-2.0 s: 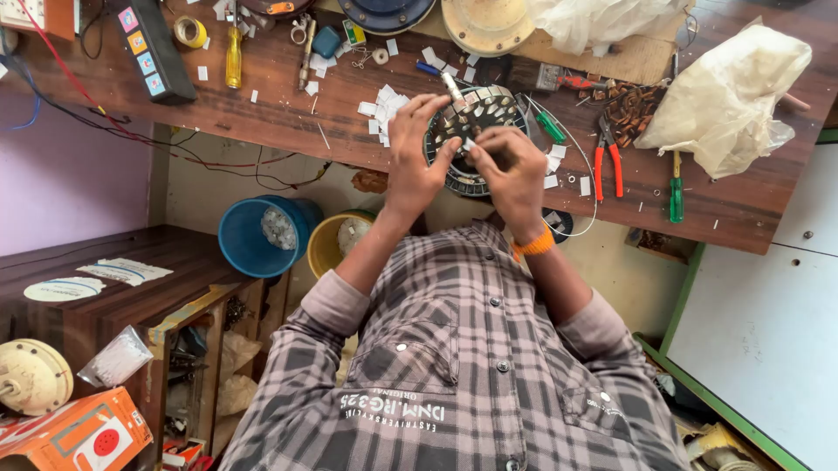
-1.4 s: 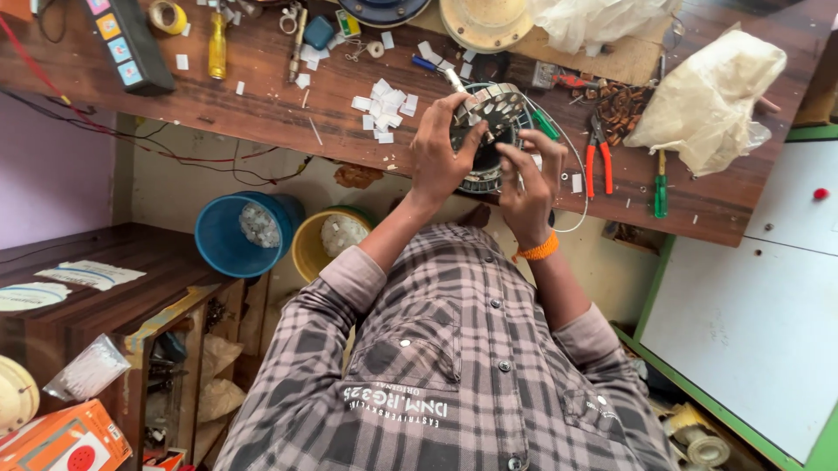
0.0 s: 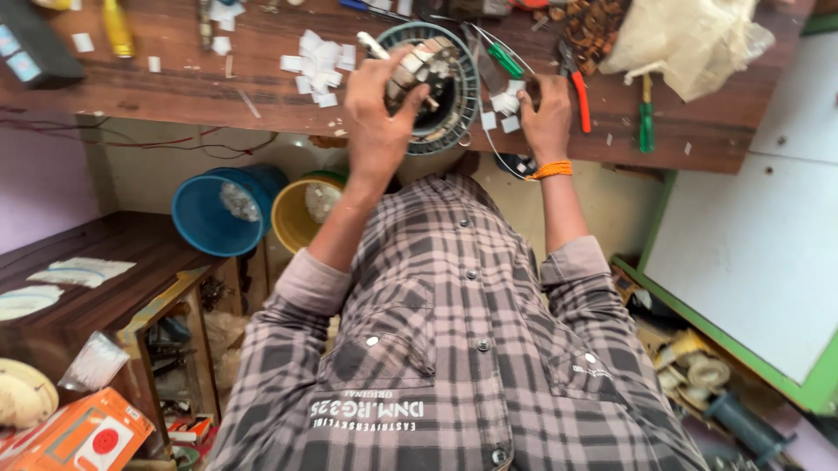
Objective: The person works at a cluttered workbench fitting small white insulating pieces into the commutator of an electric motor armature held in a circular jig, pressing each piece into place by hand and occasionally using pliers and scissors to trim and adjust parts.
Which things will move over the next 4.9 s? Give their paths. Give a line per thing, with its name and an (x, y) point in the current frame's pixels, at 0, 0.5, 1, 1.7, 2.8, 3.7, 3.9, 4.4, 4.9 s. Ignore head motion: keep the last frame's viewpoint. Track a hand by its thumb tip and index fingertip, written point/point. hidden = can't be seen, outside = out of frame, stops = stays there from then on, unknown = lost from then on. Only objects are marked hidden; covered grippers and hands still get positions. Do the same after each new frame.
small white insulating piece: hidden hidden (549, 99) (528, 140) (522, 169) (539, 172) (524, 174) (511, 178) (528, 166)
left hand: (432, 88)/(409, 46) (436, 69)/(412, 50) (493, 153)/(493, 140) (519, 144)/(521, 109) (514, 169)/(523, 162) (528, 184)/(537, 167) (518, 189)/(528, 168) (508, 173)/(517, 159) (516, 173)/(523, 169)
right hand: (516, 83)/(531, 66) (512, 89)/(524, 80) (555, 97)/(558, 94) (538, 150)/(541, 134) (526, 168)/(529, 173) (547, 175)/(550, 170) (530, 181)/(537, 176) (518, 186)/(519, 184) (542, 160)/(529, 150)

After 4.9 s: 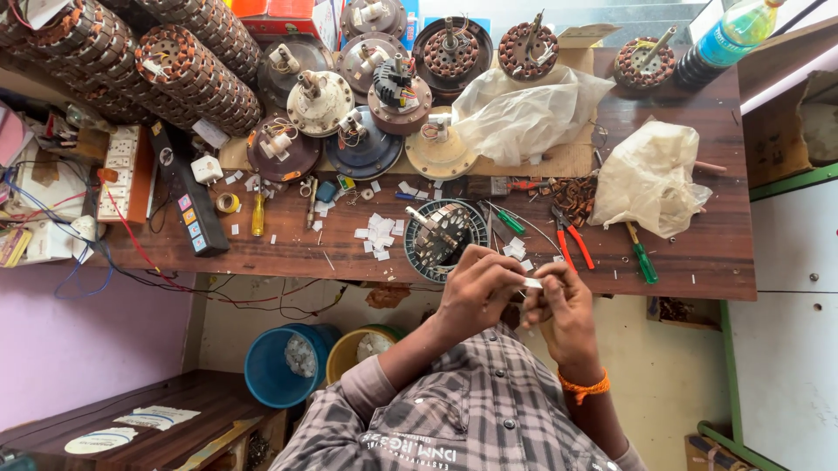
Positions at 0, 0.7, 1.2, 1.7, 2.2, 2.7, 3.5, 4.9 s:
small white insulating piece: (532, 283) (515, 308) (531, 304) (524, 288) (516, 285) (510, 282) (510, 296) (521, 303)
left hand: (519, 283)/(522, 277) (508, 304)/(509, 297) (519, 305)/(524, 297) (516, 290)/(515, 286) (501, 287)/(506, 278) (495, 285)/(502, 274) (505, 301)/(502, 293) (508, 297)/(510, 288)
right hand: (547, 282)/(536, 276) (526, 304)/(524, 298) (532, 296)/(536, 295) (528, 286)/(533, 280) (519, 287)/(524, 276) (513, 280)/(515, 275) (513, 293)/(512, 290) (527, 297)/(532, 293)

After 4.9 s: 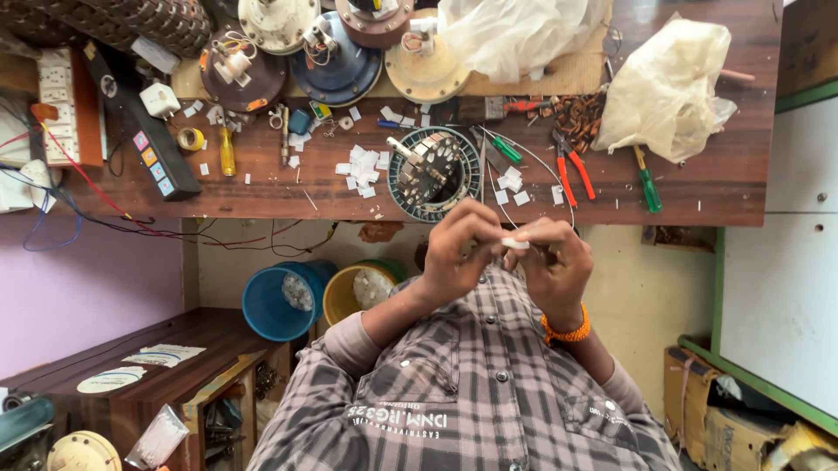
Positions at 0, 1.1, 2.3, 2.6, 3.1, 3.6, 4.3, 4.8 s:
small white insulating piece: (515, 243) hidden hidden (537, 338) (524, 325) (516, 316) hidden hidden
left hand: (501, 237)/(503, 229) (501, 416)/(496, 419) (482, 399)/(495, 393) (519, 346)/(511, 324) (499, 302)/(494, 285) (511, 335)/(493, 316) (497, 357)/(475, 330) (473, 403)/(478, 333)
right hand: (521, 237)/(527, 233) (534, 230)/(523, 228) (543, 214)/(534, 209) (553, 241)/(543, 227) (503, 285)/(513, 269) (520, 293)/(528, 294) outside outside/(628, 451)

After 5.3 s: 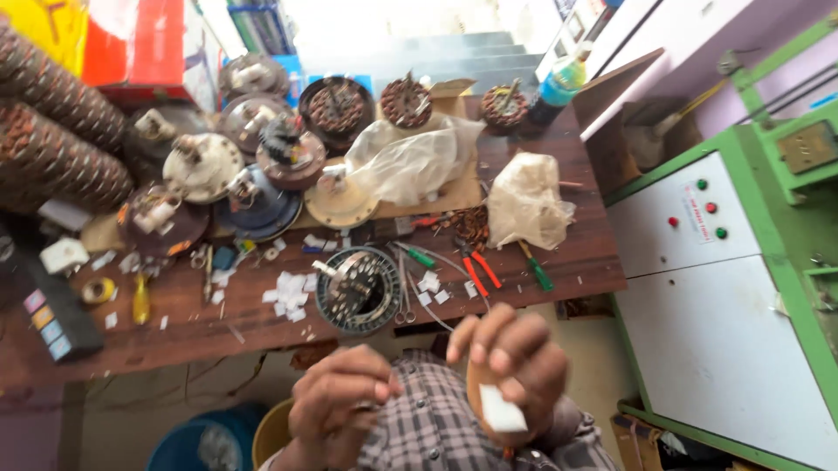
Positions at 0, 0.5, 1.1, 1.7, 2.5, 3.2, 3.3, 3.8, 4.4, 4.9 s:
long steel scissors: (403, 289) (403, 289) (403, 289) (414, 297) (393, 360) (395, 372) (394, 371) (401, 372) (402, 373) (402, 364)
small white insulating piece: (501, 409) (438, 386) (398, 370) (363, 340) (372, 316) (365, 328) stops
left hand: (376, 415)/(382, 392) (412, 377)/(411, 369) (395, 370)/(398, 366) (355, 338)/(353, 324) (364, 318)/(363, 302) (357, 324)/(356, 319) (357, 326)/(356, 321) (358, 327)/(357, 324) (360, 325)/(358, 324) (360, 320)/(358, 319)
right hand: (513, 396)/(515, 389) (420, 377)/(420, 367) (423, 360)/(419, 362) (415, 332)/(414, 309) (417, 425)/(386, 398) (420, 444)/(397, 422) (422, 446)/(401, 423) (433, 455)/(419, 432) (432, 457)/(420, 433) (432, 444)/(424, 429)

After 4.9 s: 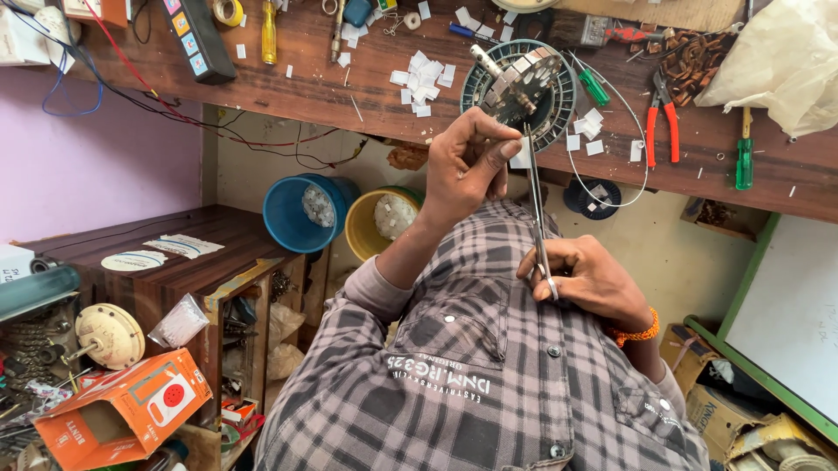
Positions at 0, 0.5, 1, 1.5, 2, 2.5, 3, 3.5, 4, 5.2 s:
long steel scissors: (538, 212) (534, 204) (559, 163) (571, 119) stops
small white insulating piece: (520, 153) (516, 151) (483, 122) (540, 164) (554, 168) (564, 165) (559, 177) (554, 190) (527, 131) hidden
left hand: (514, 144)/(511, 142) (508, 141)/(506, 135) (475, 124)/(467, 94) (530, 171)/(527, 162) (544, 172)/(546, 170) (551, 168)/(555, 166) (553, 201)/(566, 185) (547, 197)/(543, 193) (502, 136)/(499, 112) (522, 88)/(509, 56)
right hand: (531, 296)/(525, 278) (532, 290)/(528, 278) (543, 185)/(566, 172) (588, 159)/(581, 146) (562, 171)/(569, 164) (573, 167)/(584, 157) (566, 176)/(571, 176) (547, 204)/(564, 193) (536, 135)/(538, 137) (594, 154)/(592, 154)

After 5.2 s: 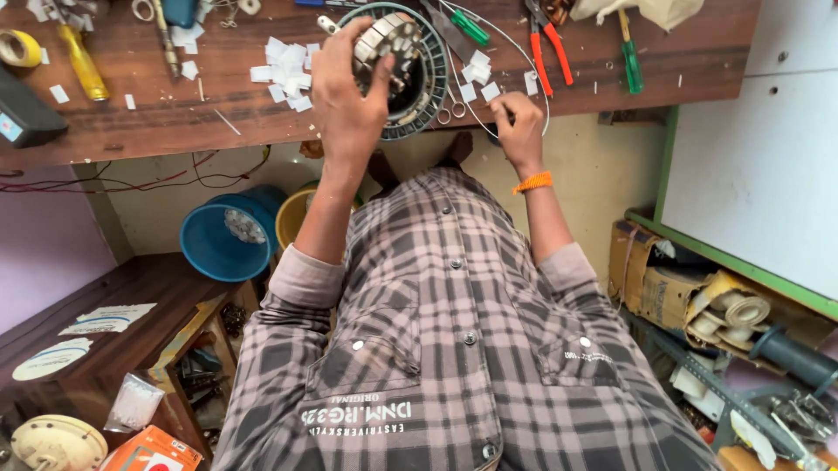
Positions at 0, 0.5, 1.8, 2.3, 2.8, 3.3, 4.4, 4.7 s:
small white insulating piece: (490, 92) (494, 95) (497, 147) (509, 146) (499, 139) (502, 139) (514, 109) (624, 108)
left hand: (391, 55)/(363, 24) (402, 52)/(367, 21) (502, 149)/(499, 136) (491, 138)/(495, 125) (485, 134)/(493, 113) (480, 140)/(488, 126) (510, 112)/(509, 103) (492, 107)/(498, 95)
right hand: (492, 98)/(491, 98) (484, 86)/(497, 69) (499, 136)/(495, 136) (507, 141)/(510, 132) (497, 139)/(500, 124) (501, 135)/(503, 117) (513, 99)/(517, 98) (630, 102)/(626, 100)

